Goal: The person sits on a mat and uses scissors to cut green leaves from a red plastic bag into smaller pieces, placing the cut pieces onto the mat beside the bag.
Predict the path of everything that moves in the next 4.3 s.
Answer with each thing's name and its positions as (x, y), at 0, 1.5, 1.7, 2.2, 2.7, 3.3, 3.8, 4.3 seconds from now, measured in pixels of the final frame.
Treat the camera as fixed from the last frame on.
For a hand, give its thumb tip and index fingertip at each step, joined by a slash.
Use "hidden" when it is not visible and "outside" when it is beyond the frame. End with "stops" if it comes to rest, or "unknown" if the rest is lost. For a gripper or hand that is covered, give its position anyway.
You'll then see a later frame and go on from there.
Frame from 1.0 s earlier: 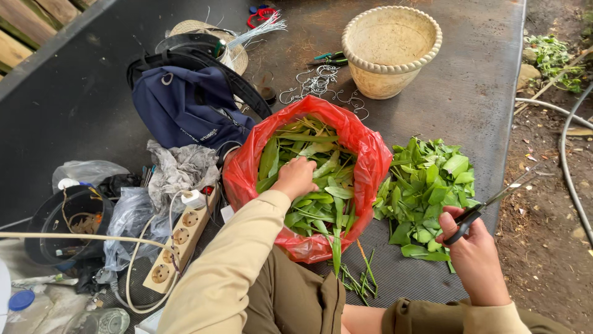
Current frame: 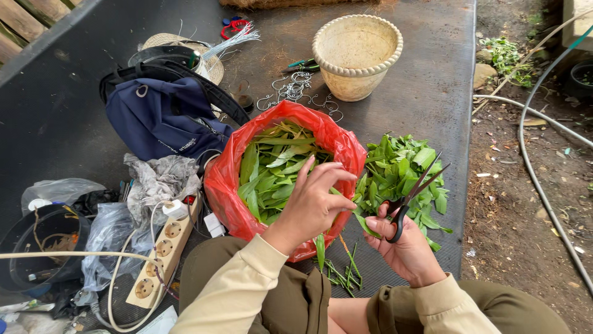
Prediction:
black-handled scissors: (406, 202) (362, 236) (361, 236) (362, 236) (367, 241) (362, 231) (358, 230) (422, 221)
green leaf: (366, 225) (355, 196) (354, 196) (350, 194) (350, 187) (363, 193) stops
left hand: (345, 209)/(352, 209) (348, 213)/(347, 216) (348, 213)/(348, 216) (345, 211)/(345, 214) (338, 202)/(334, 199) (354, 211)/(352, 218) (349, 209)/(350, 217) (351, 211)/(352, 213)
right hand: (372, 219)/(381, 213) (356, 263)/(363, 268) (355, 263)/(362, 269) (356, 262)/(360, 263) (355, 261)/(365, 252) (355, 253)/(364, 265) (351, 251)/(360, 267) (376, 230)/(381, 215)

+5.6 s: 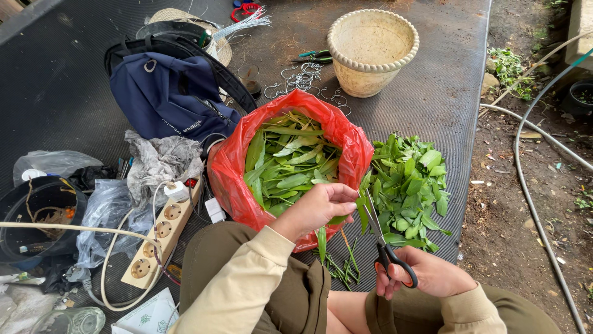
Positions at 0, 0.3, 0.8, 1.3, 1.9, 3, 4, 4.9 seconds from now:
black-handled scissors: (384, 245) (383, 244) (381, 244) (379, 244) (444, 214) (444, 205) (398, 196) (392, 209)
green leaf: (359, 211) (356, 211) (351, 210) (348, 211) (352, 194) hidden hidden hidden
long green leaf: hidden hidden hidden hidden hidden hidden (374, 185) (372, 208)
left hand: (353, 207)/(358, 200) (351, 208)/(357, 202) (346, 208)/(352, 201) (343, 212)/(350, 203) (355, 192)/(353, 183) (289, 176)/(292, 170) (349, 185)/(350, 186) (369, 207)/(370, 203)
right hand: (392, 270)/(380, 279) (398, 269)/(381, 277) (394, 267)/(390, 283) (386, 269)/(396, 285) (428, 220)/(429, 235) (424, 206)/(430, 205) (368, 211)/(375, 194) (369, 226)/(368, 216)

